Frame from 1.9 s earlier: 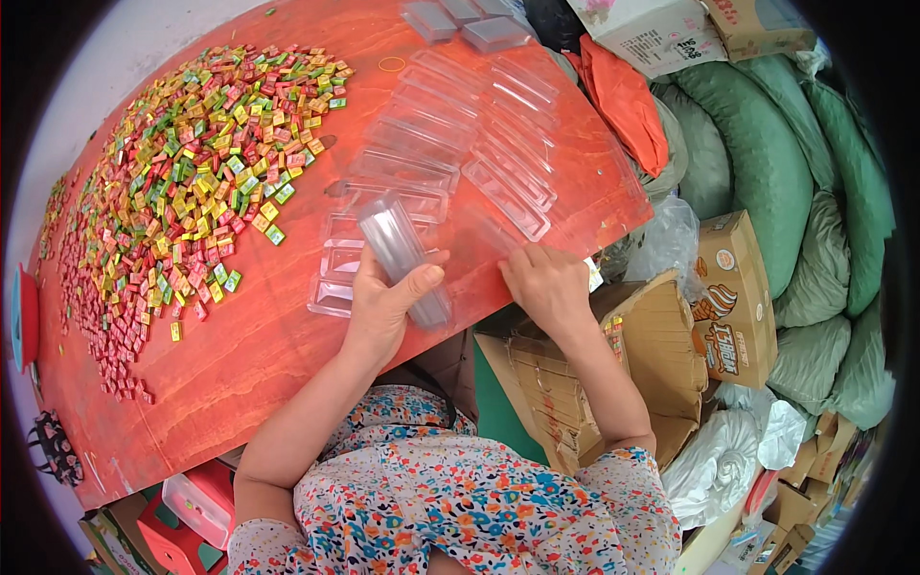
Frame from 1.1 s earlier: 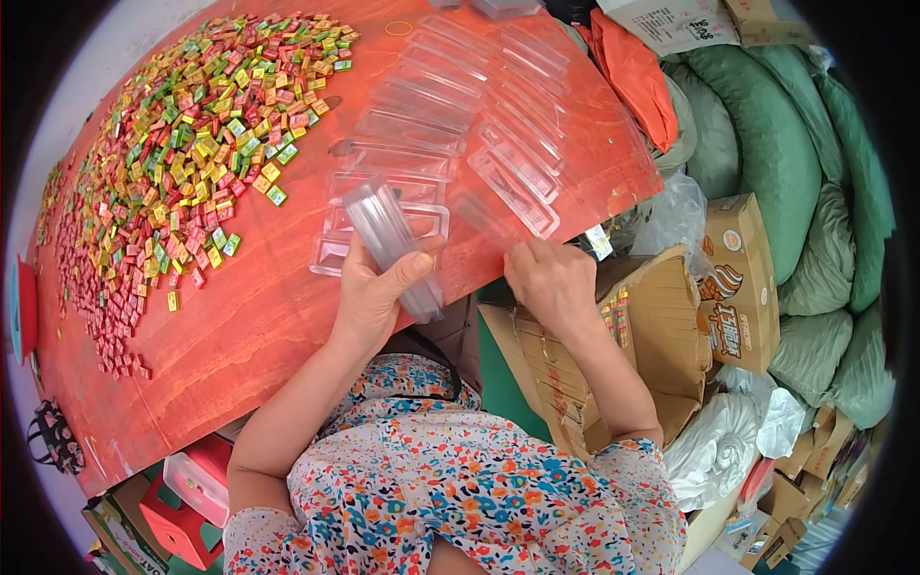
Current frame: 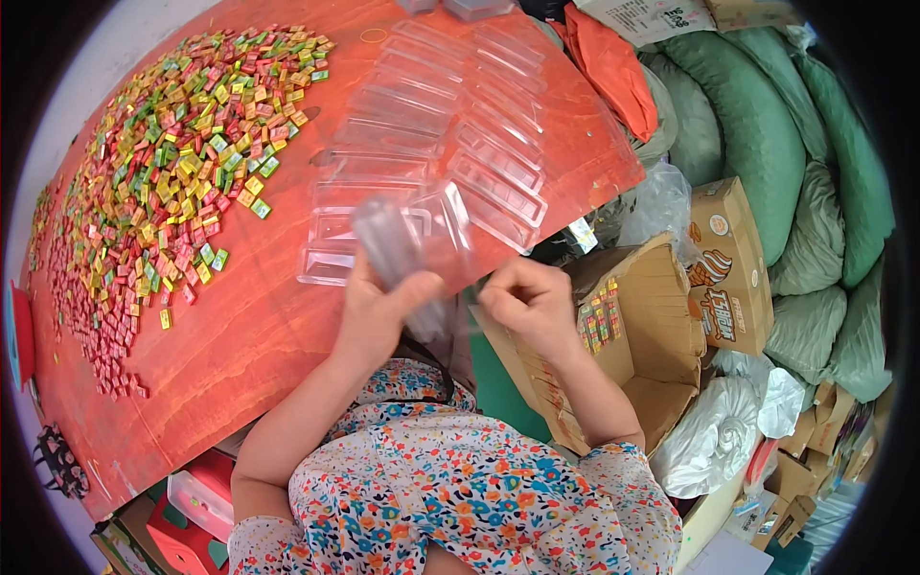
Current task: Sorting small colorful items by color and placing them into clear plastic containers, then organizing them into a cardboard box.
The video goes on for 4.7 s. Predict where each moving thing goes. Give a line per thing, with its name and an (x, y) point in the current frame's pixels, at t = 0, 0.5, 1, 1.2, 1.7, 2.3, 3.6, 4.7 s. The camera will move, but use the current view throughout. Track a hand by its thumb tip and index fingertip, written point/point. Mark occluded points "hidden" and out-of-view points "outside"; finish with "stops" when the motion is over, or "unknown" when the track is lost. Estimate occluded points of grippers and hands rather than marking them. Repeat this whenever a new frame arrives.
stack of clear plastic trays: (398, 266) (364, 253) (426, 257) (438, 249) (423, 238) (417, 228) (447, 221) (464, 222)
clear plastic tray: (451, 237) (468, 233) (523, 216) stops
clear plastic tray: hidden hidden hidden hidden (605, 116) (558, 74) (572, 80) (572, 80)
left hand: (421, 272)/(402, 228) (394, 254)/(371, 210) (455, 282)/(445, 227) (466, 267)/(460, 226) (439, 239)/(436, 211) (437, 233)/(435, 202) (458, 218)/(448, 185) (482, 232)/(459, 191)
right hand: (475, 301)/(488, 307) (485, 271)/(505, 273) (452, 316)/(452, 303) (466, 298)/(461, 299) (600, 131)/(616, 120) (585, 100)/(574, 76) (578, 118)/(588, 125) (566, 147)/(577, 151)

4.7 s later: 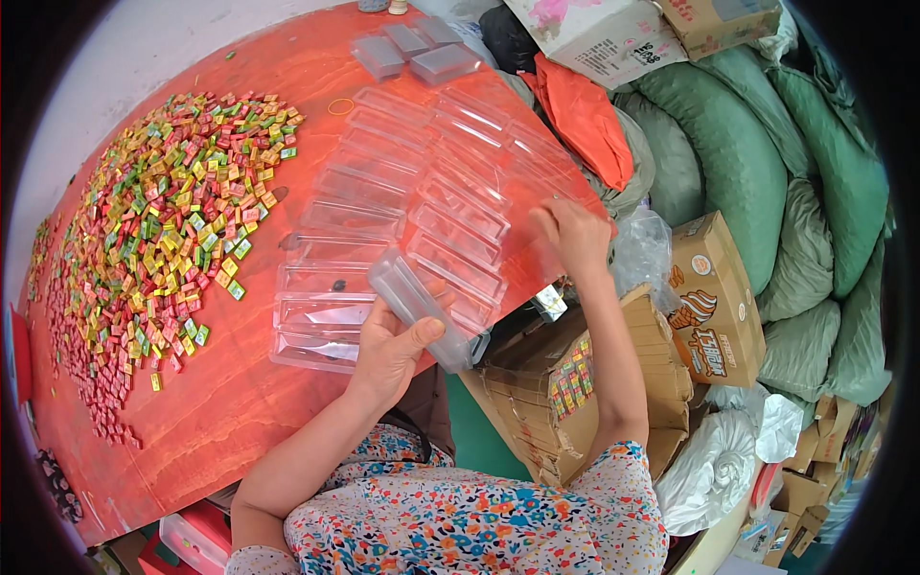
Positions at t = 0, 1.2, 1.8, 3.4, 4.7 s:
stack of clear plastic trays: (421, 309) (404, 320) (394, 326) (431, 46) (229, 151)
left hand: (436, 321)/(418, 276) (437, 310)/(433, 276) (415, 305)/(409, 273) (221, 402)/(215, 370) (220, 439)/(178, 414)
right hand: (530, 216)/(542, 218) (460, 349)/(460, 345) (521, 281)/(524, 290) (450, 46)/(451, 55) (260, 387)/(236, 366)

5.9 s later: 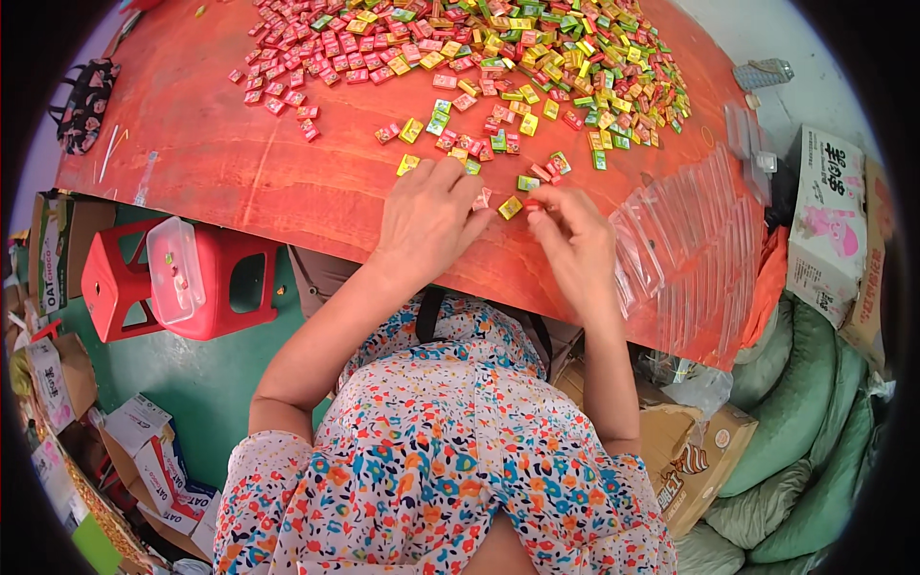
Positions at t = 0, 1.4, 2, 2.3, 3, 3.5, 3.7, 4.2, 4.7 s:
pale pink wrapped candy: hidden hidden (442, 203) (442, 203) (440, 207) (438, 210) (421, 210) stops
yellow wrapped candy: (509, 208) (513, 208) (486, 211) (472, 214) stops
red wrapped candy: (533, 210) hidden (503, 201) (530, 213) (487, 213) stops
green wrapped candy: hidden hidden hidden hidden (534, 204) (506, 212) (504, 208) (459, 199) (524, 205)
left hand: (484, 213)/(473, 188) (487, 181)/(474, 173) (430, 204)/(412, 191) (439, 224)/(430, 186) (470, 238)/(467, 185) (451, 236)/(449, 182) (410, 242)/(397, 189) (377, 230)/(374, 192) (472, 240)/(473, 194)
right hand: (535, 213)/(535, 195) (508, 222)/(520, 193) (505, 212)/(505, 184) (533, 222)/(534, 194) (539, 227)/(543, 197) (510, 223)/(514, 196) (503, 221)/(504, 192) (457, 211)/(465, 185) (539, 216)/(550, 187)

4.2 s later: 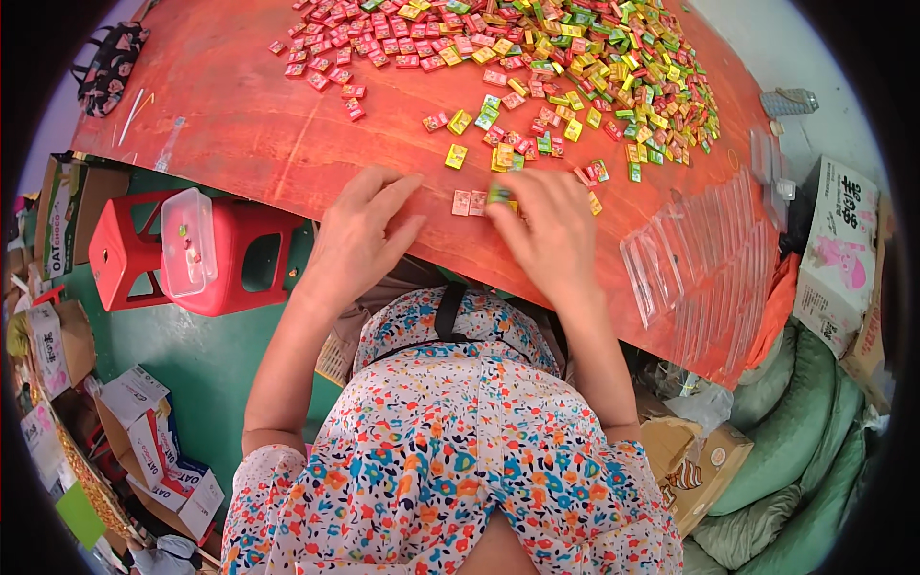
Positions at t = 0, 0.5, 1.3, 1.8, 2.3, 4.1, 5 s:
red wrapped candy: (526, 212) (526, 212) (568, 218) (524, 210) (524, 213) hidden hidden
green wrapped candy: (499, 196) (560, 208) (560, 208) (556, 212) hidden (525, 215) (528, 216)
red wrapped candy: hidden hidden (430, 202) (443, 199) (448, 203) stops
orange wrapped candy: (594, 203) (594, 203) (594, 203) hidden hidden (588, 193) (549, 219)
left hand: (412, 219)/(414, 180) (506, 237)/(513, 192) (428, 214)/(425, 185) (444, 219)/(447, 179) (453, 223)/(456, 183) (447, 231)/(447, 181) (463, 229)/(465, 182)
right hand: (495, 207)/(506, 182) (572, 220)/(586, 192) (563, 230)/(579, 210) (535, 229)/(548, 197) (526, 228)/(532, 191) (582, 198)/(583, 179) (541, 236)/(555, 204)

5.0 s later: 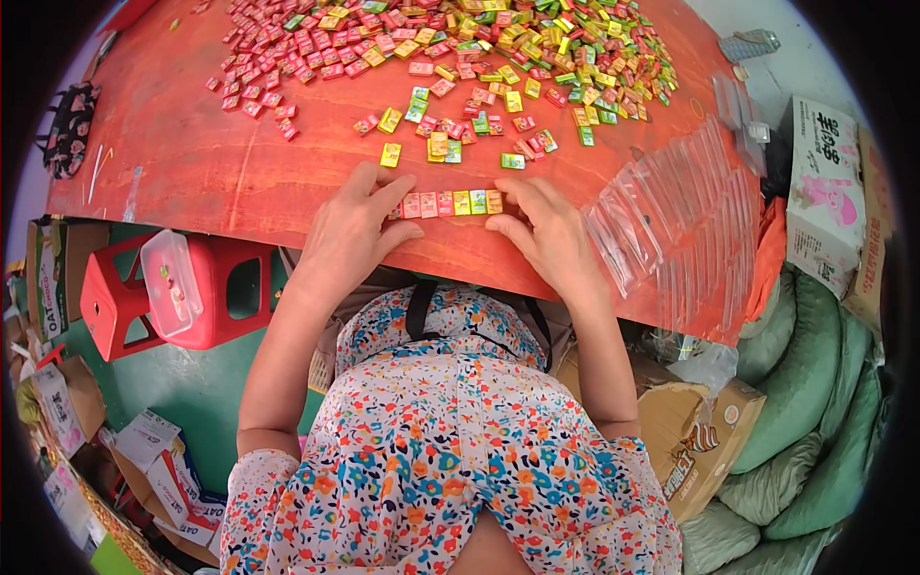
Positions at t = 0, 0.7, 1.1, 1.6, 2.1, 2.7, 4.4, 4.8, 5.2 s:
clear plastic tray: (608, 254) (608, 254) (608, 254) (603, 246) (598, 251) (604, 259) (604, 273) stops
pale pink wrapped candy: (411, 206) (575, 231) (604, 230) (592, 236) (581, 242) (584, 249) hidden hidden hidden
pale pink wrapped candy: (428, 204) (585, 237) (608, 237) (595, 234) (592, 249) (594, 256) hidden hidden hidden
pink wrapped candy: (446, 203) (590, 242) (614, 246) (607, 247) (603, 255) (606, 262) (599, 263) stops
yellow wrapped candy: (461, 203) (592, 248) (614, 256) (609, 257) (609, 260) (613, 267) stops
green wrapped candy: (477, 201) (598, 256) (620, 265) hidden hidden (621, 271) stops
red wrapped candy: (395, 208) (557, 225) hidden hidden hidden hidden hidden hidden hidden
orange wrapped candy: (494, 201) (616, 263) (636, 278) hidden hidden hidden (627, 280) stops
green and blue wrapped candy: hidden hidden hidden hidden hidden (442, 151) (461, 218) (453, 221) (449, 218)
red wrapped candy: hidden hidden hidden hidden hidden hidden (462, 165) (462, 165) (477, 184)
left hand: (413, 227)/(407, 180) (552, 227)/(563, 207) (577, 238)/(600, 220) (546, 280)/(588, 222) (547, 248)/(562, 235) (546, 279)/(573, 242) (461, 235)/(451, 207) (441, 235)/(452, 201) (419, 190)/(420, 167)
right hand: (495, 220)/(505, 184) (585, 269)/(604, 246) (604, 279)/(624, 258) (573, 292)/(614, 256) (575, 294)/(612, 253) (596, 275)/(623, 239) (497, 226)/(489, 194) (480, 207)/(478, 174) (487, 176)/(474, 151)

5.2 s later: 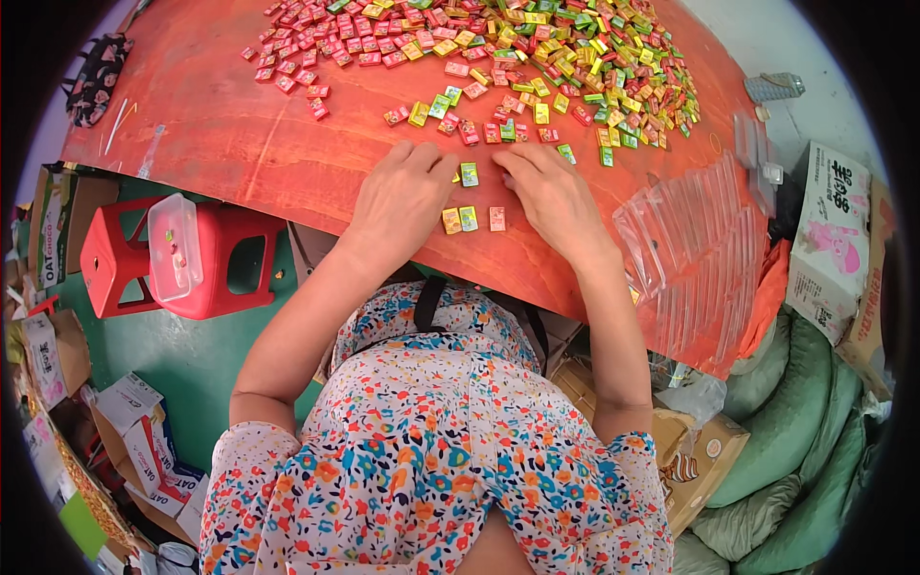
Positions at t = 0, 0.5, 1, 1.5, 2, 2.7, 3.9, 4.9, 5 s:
yellow wrapped candy: (454, 177) (437, 223) (428, 212) (434, 212) (444, 211) (418, 222) stops
red wrapped candy: (499, 188) (514, 215) (486, 215) hidden hidden (469, 220) (469, 220) (469, 220) hidden
yellow wrapped candy: (412, 165) (412, 165) (412, 165) (412, 165) (412, 165) (411, 170) (405, 223) (386, 74) (386, 74)
green wrapped candy: (469, 174) (469, 174) (469, 174) (469, 174) (469, 174) (513, 173) (511, 186) hidden hidden
left hand: (442, 185)/(447, 164) (426, 231)/(441, 199) (451, 232)/(453, 204) (456, 233)/(456, 209) (457, 236)/(460, 207) (401, 180)/(407, 156) (411, 243)/(405, 201) (559, 211)/(556, 195) (529, 209)/(527, 190)
right hand: (510, 182)/(501, 156) (517, 226)/(512, 196) (490, 226)/(484, 192) (483, 227)/(478, 197) (489, 227)/(484, 197) (509, 186)/(503, 157) (508, 198)/(505, 167) (589, 182)/(589, 158) (581, 173)/(578, 147)

